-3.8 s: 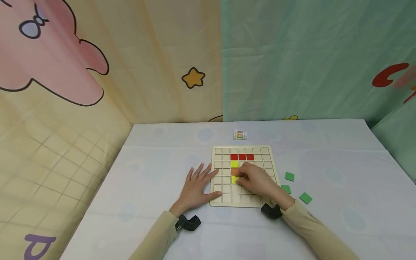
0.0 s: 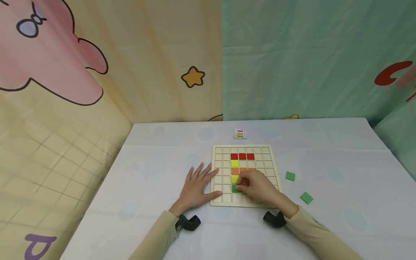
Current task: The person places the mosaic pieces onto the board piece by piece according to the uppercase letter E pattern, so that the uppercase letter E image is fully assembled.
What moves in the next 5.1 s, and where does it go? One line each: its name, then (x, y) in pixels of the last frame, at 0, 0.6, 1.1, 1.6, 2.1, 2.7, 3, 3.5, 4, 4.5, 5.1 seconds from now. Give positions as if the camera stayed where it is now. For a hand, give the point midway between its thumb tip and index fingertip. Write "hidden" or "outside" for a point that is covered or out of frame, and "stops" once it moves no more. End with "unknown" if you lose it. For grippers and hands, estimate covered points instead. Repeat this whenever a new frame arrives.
green square tile: (307, 198) (307, 198) (307, 198) (306, 198) (306, 197) (300, 191) (299, 191) (290, 187) (261, 188) (246, 186) (245, 188)
right hand: (235, 189) (237, 191) (239, 191) (261, 196) (299, 200) (301, 196) (298, 195) (291, 188) (262, 190) (246, 187) (246, 191)

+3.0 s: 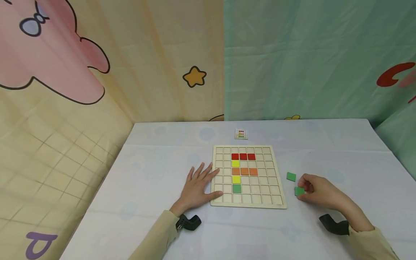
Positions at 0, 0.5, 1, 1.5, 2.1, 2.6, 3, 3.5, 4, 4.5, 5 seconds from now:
green square tile: (300, 191) (291, 187) (262, 188) (247, 187) stops
green square tile: (291, 176) (291, 176) (291, 176) (291, 176) (291, 176) (291, 176) (291, 176) (292, 176) (292, 176) (287, 169) (260, 186)
right hand: (299, 195) (292, 189) (263, 190) (247, 187) (247, 191) (262, 185) (283, 176) (288, 179) (288, 179) (285, 172) (261, 187)

